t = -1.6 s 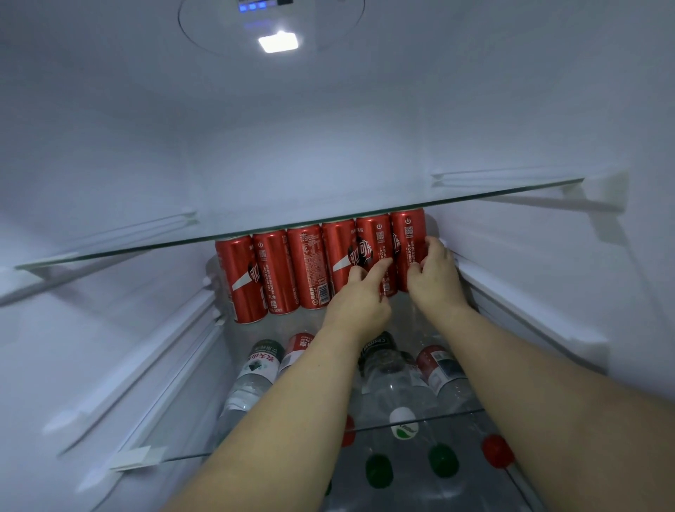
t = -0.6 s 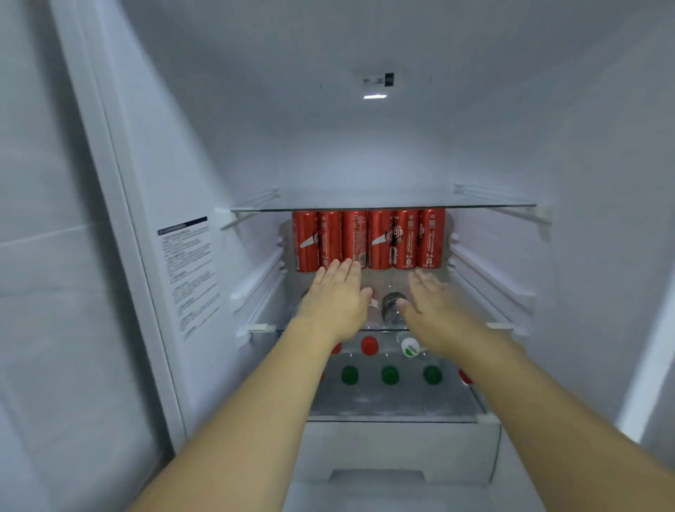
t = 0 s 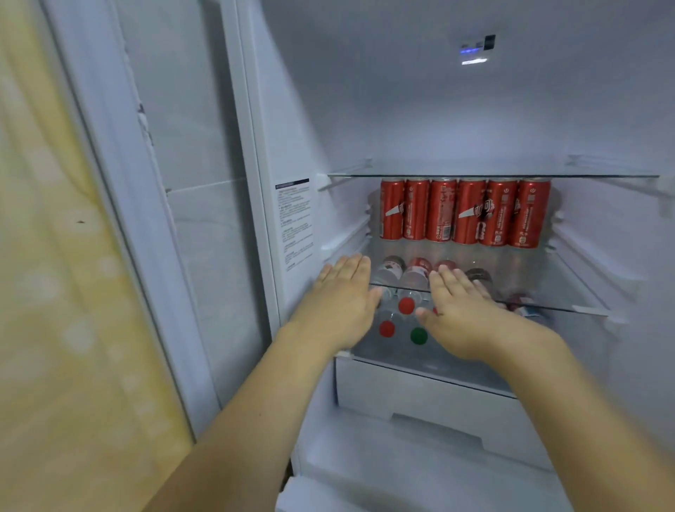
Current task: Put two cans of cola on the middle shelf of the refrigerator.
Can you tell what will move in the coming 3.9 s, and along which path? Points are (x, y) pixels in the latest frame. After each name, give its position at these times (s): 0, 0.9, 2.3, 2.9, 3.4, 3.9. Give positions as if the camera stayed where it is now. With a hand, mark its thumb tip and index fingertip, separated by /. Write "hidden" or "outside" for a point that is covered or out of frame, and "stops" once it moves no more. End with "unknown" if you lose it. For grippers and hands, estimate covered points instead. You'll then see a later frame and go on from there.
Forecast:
left hand: (376, 284)/(365, 251) (121, 409)/(106, 338) unknown
right hand: (419, 303)/(432, 266) (192, 416)/(205, 341) unknown

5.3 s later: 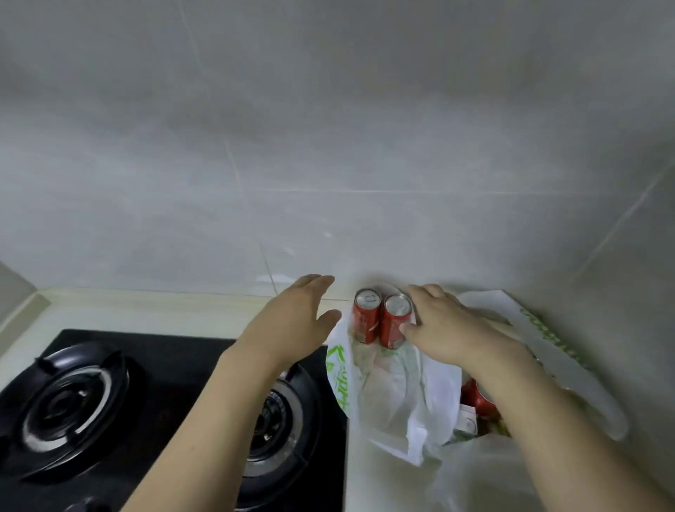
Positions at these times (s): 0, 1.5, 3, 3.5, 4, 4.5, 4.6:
red cola can: (366, 316) (369, 306) outside hidden hidden hidden hidden
red cola can: (395, 321) (395, 312) outside hidden hidden hidden hidden
left hand: (338, 305)/(335, 267) (376, 316)/(366, 285) outside unknown
right hand: (401, 321)/(402, 288) (383, 321)/(397, 301) (76, 443)/(124, 388) unknown

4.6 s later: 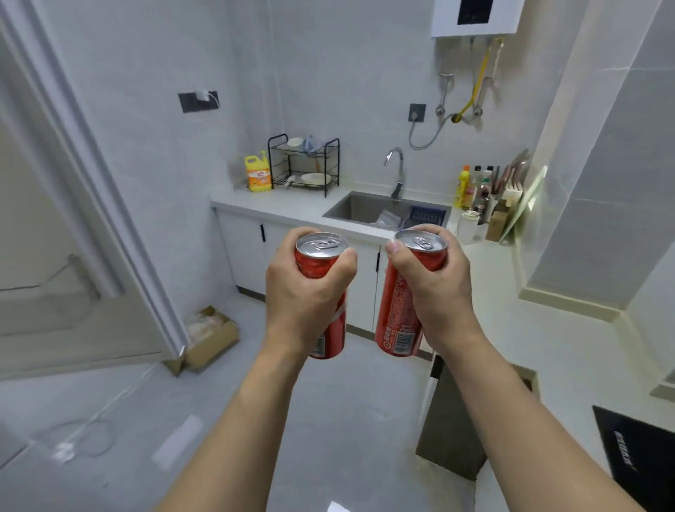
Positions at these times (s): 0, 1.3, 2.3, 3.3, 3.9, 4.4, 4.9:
red cola can: (324, 296) hidden outside outside outside outside outside
red cola can: (407, 293) outside outside outside outside outside outside
left hand: (354, 251)/(333, 240) outside outside outside outside outside outside
right hand: (388, 247)/(404, 231) outside outside outside outside outside outside

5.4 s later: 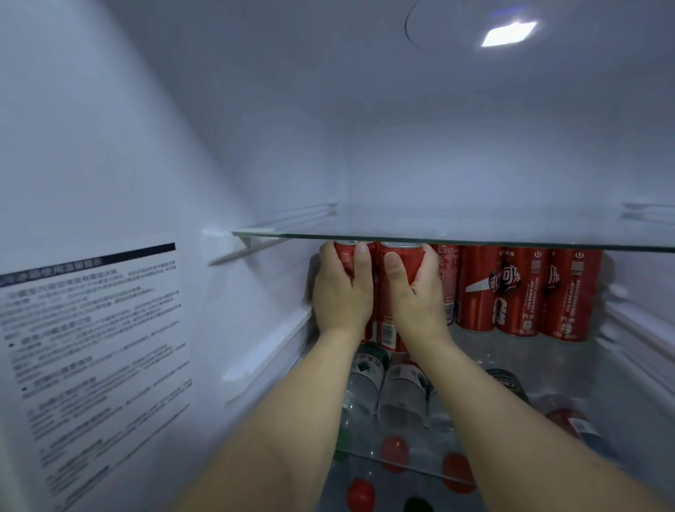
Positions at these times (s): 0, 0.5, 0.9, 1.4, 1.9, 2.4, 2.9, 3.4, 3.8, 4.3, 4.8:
left hand: (359, 242)/(348, 244) (358, 253)/(348, 252) (359, 256)/(350, 261) (362, 256)/(353, 262) (354, 266)/(346, 264) (321, 340)/(303, 283) outside/(246, 406) outside/(171, 470) unknown
right hand: (390, 253)/(405, 241) (394, 262)/(418, 244) (396, 267)/(421, 247) (396, 266)/(420, 248) (417, 287)/(445, 271) (390, 413)/(419, 349) outside/(348, 431) outside/(277, 463) unknown

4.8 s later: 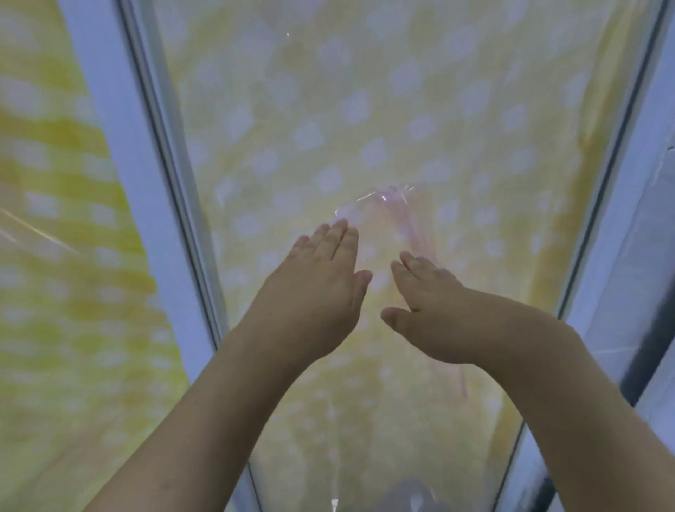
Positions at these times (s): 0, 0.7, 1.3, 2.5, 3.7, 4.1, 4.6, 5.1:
left hand: (365, 264)/(352, 217) (71, 310)/(50, 254) outside unknown
right hand: (381, 301)/(392, 252) (119, 349)/(144, 285) outside outside outside outside outside outside

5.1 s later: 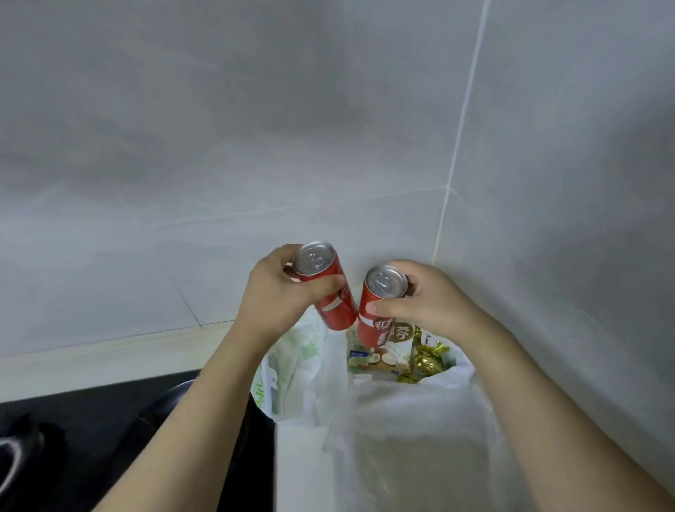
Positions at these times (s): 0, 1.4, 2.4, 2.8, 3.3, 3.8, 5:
red cola can: (326, 285) outside hidden hidden hidden hidden hidden
red cola can: (380, 305) outside hidden hidden hidden hidden hidden
left hand: (342, 283)/(324, 259) outside unknown
right hand: (367, 311)/(371, 285) outside unknown

